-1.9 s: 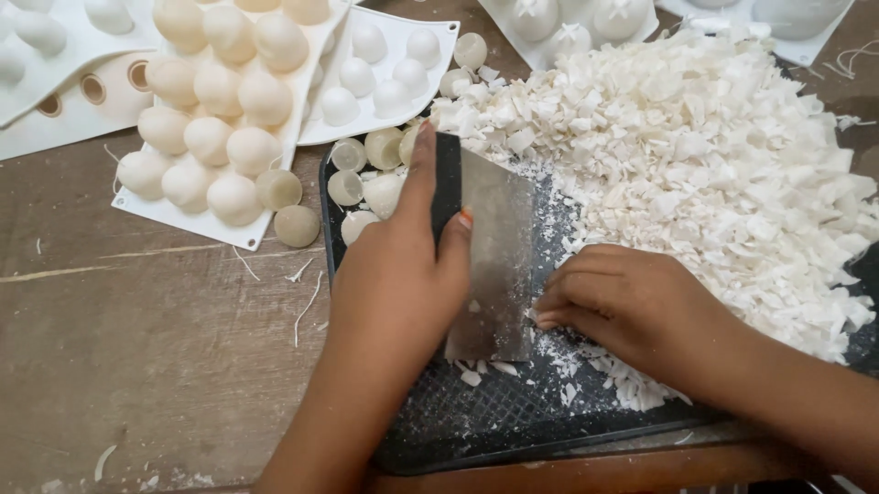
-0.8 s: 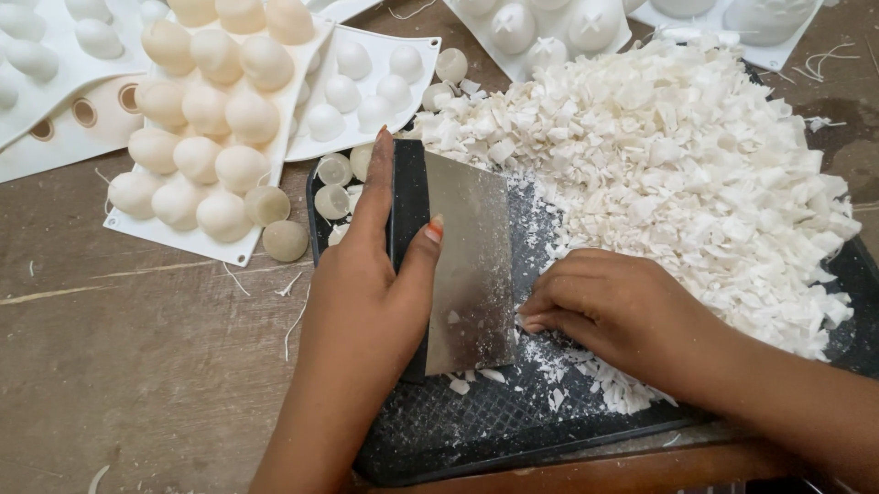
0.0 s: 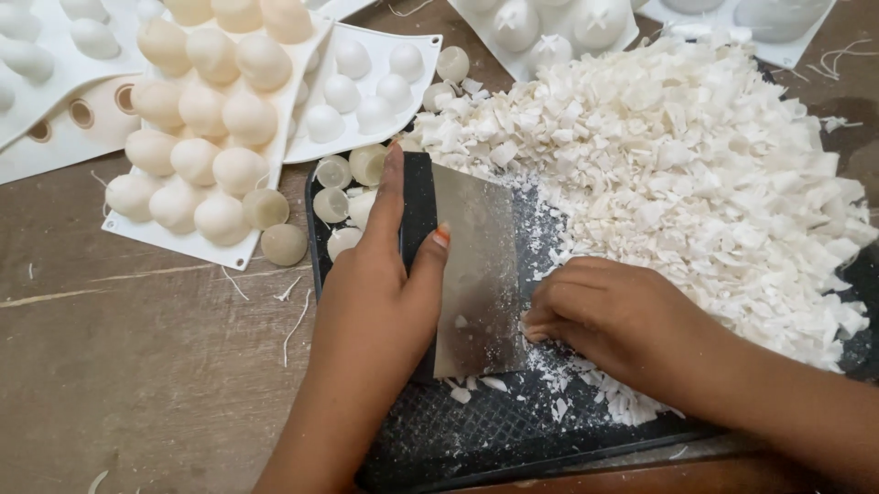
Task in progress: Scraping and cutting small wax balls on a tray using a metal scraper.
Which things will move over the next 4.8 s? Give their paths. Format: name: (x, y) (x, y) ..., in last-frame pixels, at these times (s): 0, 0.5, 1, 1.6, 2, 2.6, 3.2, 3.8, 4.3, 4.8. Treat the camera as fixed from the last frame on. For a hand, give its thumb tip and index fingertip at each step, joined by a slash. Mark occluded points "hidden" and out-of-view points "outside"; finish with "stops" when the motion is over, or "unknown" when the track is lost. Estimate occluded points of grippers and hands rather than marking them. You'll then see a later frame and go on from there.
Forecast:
metal scraper with black handle: (464, 266) (457, 259) (467, 257) (493, 238) (522, 206) (470, 264) (419, 246) (458, 259) (471, 267) (473, 255)
left hand: (443, 234)/(390, 138) (436, 225)/(374, 130) (446, 220)/(383, 128) (473, 241)/(419, 117) (513, 250)/(461, 122) (449, 242)/(395, 137) (395, 206)/(322, 118) (439, 232)/(375, 118) (454, 230)/(389, 123) (453, 230)/(387, 117)
right hand: (547, 340)/(548, 323) (544, 335)/(546, 318) (542, 332)/(550, 318) (559, 330)/(555, 315) (555, 330)/(556, 306) (562, 338)/(551, 309) (550, 342)/(558, 324) (553, 352)/(548, 329) (549, 352)/(539, 331) (553, 335)/(540, 318)

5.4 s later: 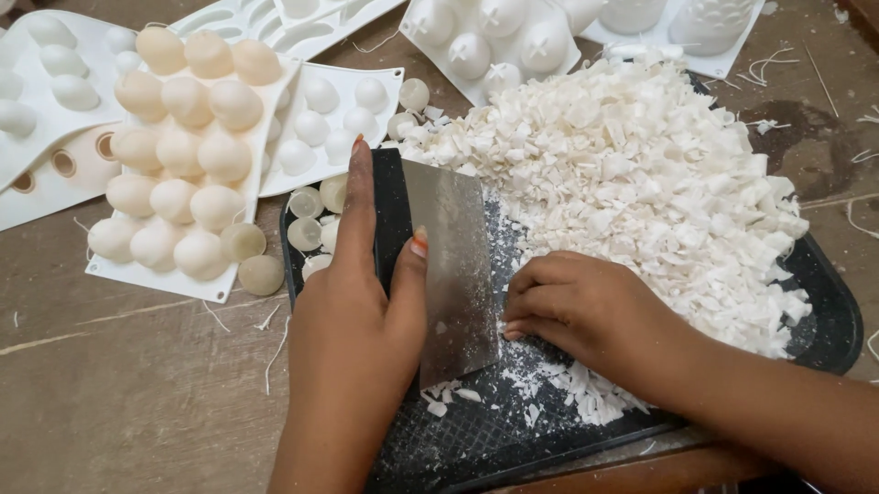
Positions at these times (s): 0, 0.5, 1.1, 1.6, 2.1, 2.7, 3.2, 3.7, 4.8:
metal scraper with black handle: (439, 268) (472, 227) (439, 283) (441, 276) (450, 270) (480, 251) (449, 264) (429, 271) (453, 274)
left hand: (421, 239)/(352, 141) (463, 249)/(402, 127) (413, 257)/(351, 163) (424, 247)/(356, 149) (429, 244)/(359, 139) (467, 254)/(408, 132) (426, 235)/(376, 153) (407, 237)/(338, 153) (436, 258)/(372, 147)

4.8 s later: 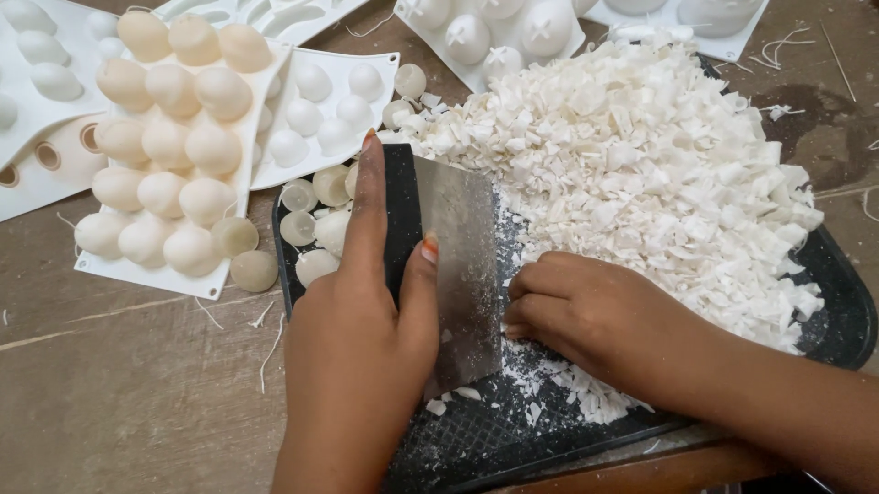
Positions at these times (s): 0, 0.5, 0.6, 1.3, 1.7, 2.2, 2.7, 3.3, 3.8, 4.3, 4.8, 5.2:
metal scraper with black handle: (448, 268) (452, 269) (436, 275) (455, 281) (465, 279) (424, 280) (425, 281) (420, 279) (432, 278) (439, 268) stops
small white wax piece: (505, 328) (504, 329) (502, 330) (506, 330) (511, 325) (518, 316) (497, 328) stops
left hand: (430, 250)/(364, 136) (424, 252)/(365, 147) (416, 251)/(357, 150) (434, 269)/(370, 166) (445, 270)/(384, 154) (414, 249)/(344, 160) (413, 241)/(342, 149) (403, 240)/(334, 149) (417, 247)/(356, 162) (418, 236)/(372, 154) (425, 237)/(381, 153) (428, 237)/(384, 147)
right hand: (519, 344)/(517, 325) (518, 344)/(516, 322) (518, 346)/(513, 325) (514, 345)/(519, 324) (526, 335)/(521, 316) (545, 318)/(523, 304) (510, 342)/(510, 323) (508, 342)/(509, 324) (508, 341)/(512, 324) (508, 337)/(515, 325) (512, 330)/(533, 313) (513, 332)/(535, 315)

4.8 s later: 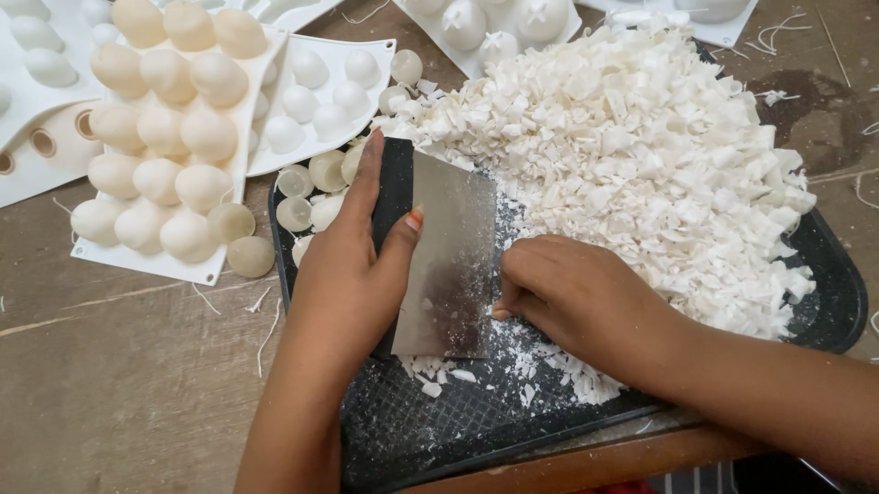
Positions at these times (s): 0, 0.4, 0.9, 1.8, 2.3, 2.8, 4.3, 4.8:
metal scraper with black handle: (435, 251) (435, 252) (439, 250) (406, 249) (413, 246) (424, 247) stops
small white wax piece: (492, 310) (489, 310) (487, 307) (497, 279) (494, 294) (494, 298) (490, 303) (495, 308)
left hand: (414, 221)/(369, 137) (418, 221)/(372, 130) (419, 220)/(375, 130) (385, 213)/(319, 122) (391, 220)/(325, 123) (405, 214)/(343, 119) (398, 214)/(335, 131) (402, 216)/(341, 132)
right hand: (502, 313)/(522, 296) (504, 315)/(524, 298) (506, 311)/(528, 292) (509, 287)/(504, 270) (508, 304)/(501, 288) (505, 305)/(498, 287) (500, 315)/(503, 296) (501, 320)/(512, 302)

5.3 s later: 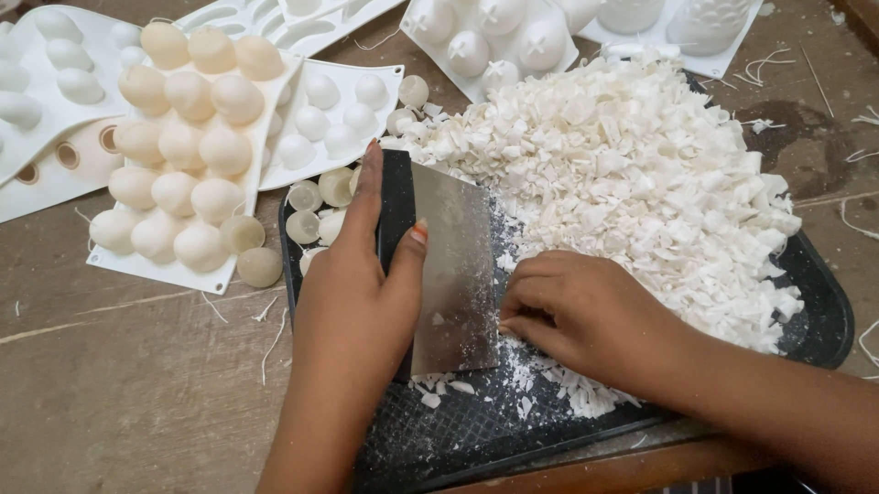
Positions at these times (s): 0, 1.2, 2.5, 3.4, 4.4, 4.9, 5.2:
metal scraper with black handle: (439, 265) (371, 267) (437, 269) stops
small white wax piece: (500, 325) (510, 311) (491, 326) stops
left hand: (424, 227)/(370, 145) (349, 239)/(280, 153) (421, 242)/(366, 140) (418, 242)/(362, 147) (421, 250)/(367, 154) (426, 251)/(375, 152) (420, 255)/(370, 160)

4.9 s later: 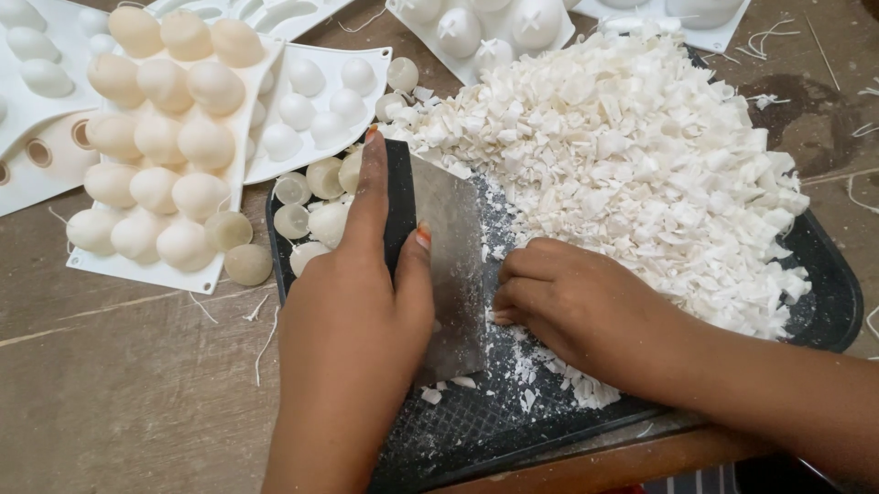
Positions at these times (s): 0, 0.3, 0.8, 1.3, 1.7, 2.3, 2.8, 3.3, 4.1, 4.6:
metal scraper with black handle: (439, 261) (436, 258) (443, 261) (445, 260) (451, 258) (426, 263) (450, 263) (463, 255) (445, 274) (441, 272)
small white wax piece: (490, 314) (492, 313) (495, 314) (496, 315) (496, 316) (494, 315) (497, 315) (503, 314) (512, 312) (498, 317)
left hand: (421, 238)/(365, 134) (416, 243)/(360, 143) (424, 240)/(365, 132) (428, 238)/(370, 131) (433, 243)/(377, 133) (415, 229)/(339, 122) (434, 246)/(373, 130) (443, 246)/(385, 136) (421, 248)/(365, 146) (423, 247)/(365, 146)

